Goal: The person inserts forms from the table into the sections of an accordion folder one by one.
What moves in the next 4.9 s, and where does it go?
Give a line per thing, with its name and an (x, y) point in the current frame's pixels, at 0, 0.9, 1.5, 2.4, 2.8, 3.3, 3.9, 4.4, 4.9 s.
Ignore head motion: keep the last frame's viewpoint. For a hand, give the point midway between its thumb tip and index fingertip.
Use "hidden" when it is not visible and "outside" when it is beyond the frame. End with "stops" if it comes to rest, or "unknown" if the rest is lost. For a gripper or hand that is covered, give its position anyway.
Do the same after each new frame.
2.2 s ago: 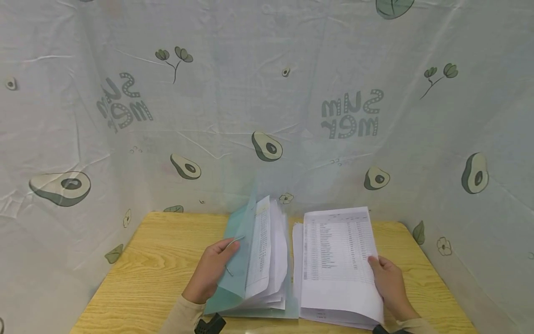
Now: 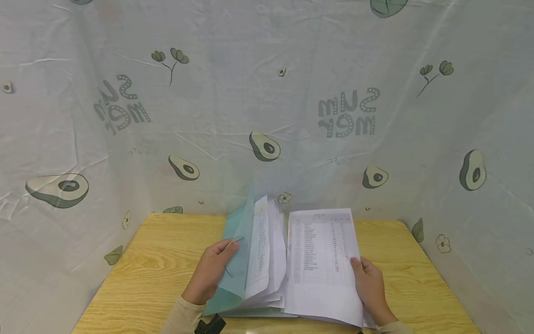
printed paper form: (323, 263) (322, 263) (324, 256) (316, 263) (307, 266) (300, 263) stops
right hand: (358, 256) (355, 256) (355, 254) (340, 262) (329, 261) (317, 255) (318, 255) (317, 254) (312, 256)

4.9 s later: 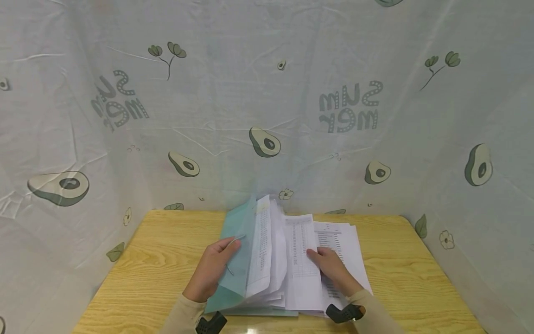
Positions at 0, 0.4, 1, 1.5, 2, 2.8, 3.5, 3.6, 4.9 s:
right hand: (313, 252) (322, 265) (311, 265) (308, 261) (312, 258) (299, 261) (300, 262) (299, 262) (361, 268)

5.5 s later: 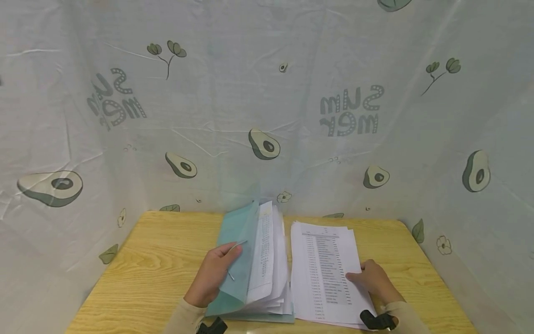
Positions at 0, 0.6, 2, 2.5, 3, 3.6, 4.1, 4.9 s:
printed paper form: (328, 271) (328, 272) (337, 270) (334, 269) (331, 269) (336, 266) (342, 260) (343, 250)
right hand: (359, 273) (360, 273) (367, 265) (363, 261) (358, 268) (367, 263) (373, 258) (378, 249)

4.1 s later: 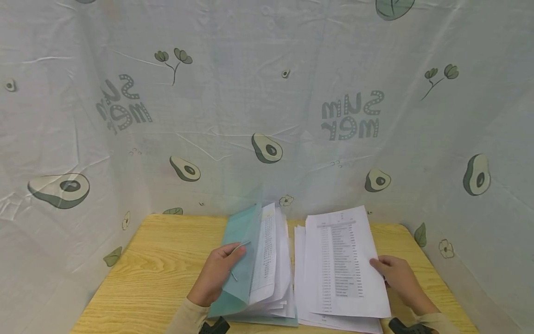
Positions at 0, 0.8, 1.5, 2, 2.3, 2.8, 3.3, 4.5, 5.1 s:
printed paper form: (344, 263) (345, 252) (338, 242) (329, 238) (318, 237) (304, 242) (289, 246) (275, 249) (278, 252)
right hand: (376, 261) (380, 251) (372, 241) (363, 236) (354, 234) (338, 232) (319, 231) (298, 239) (305, 245)

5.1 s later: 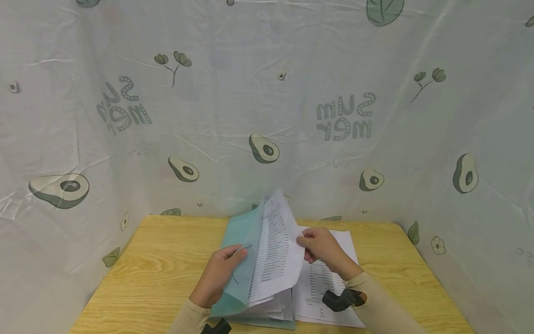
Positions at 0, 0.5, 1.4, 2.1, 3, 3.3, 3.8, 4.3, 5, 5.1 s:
printed paper form: (275, 250) (270, 251) (270, 247) (266, 253) stops
printed paper form: (326, 276) (326, 276) (326, 276) (326, 276) (326, 276) (326, 276) (326, 276) (337, 257) (341, 260) (341, 260)
right hand: (302, 243) (290, 246) (289, 237) (283, 239) (285, 242) (322, 250) (362, 271) (361, 273) (365, 268) (364, 265)

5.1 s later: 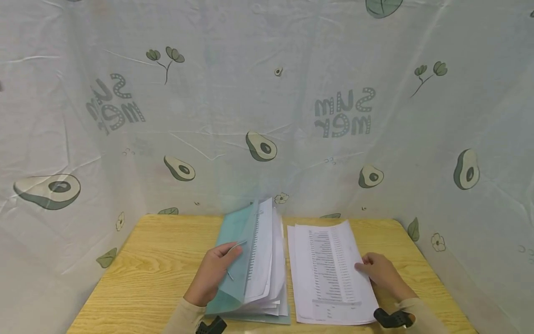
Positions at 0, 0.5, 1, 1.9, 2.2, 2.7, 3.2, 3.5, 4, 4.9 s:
printed paper form: (332, 271) (334, 263) (336, 248) (324, 237) (318, 240) (314, 241) (311, 240) (310, 242) (311, 242) (306, 245)
right hand: (365, 266) (367, 253) (372, 245) (360, 236) (353, 237) (348, 238) (346, 236) (344, 238) (346, 240) (338, 242)

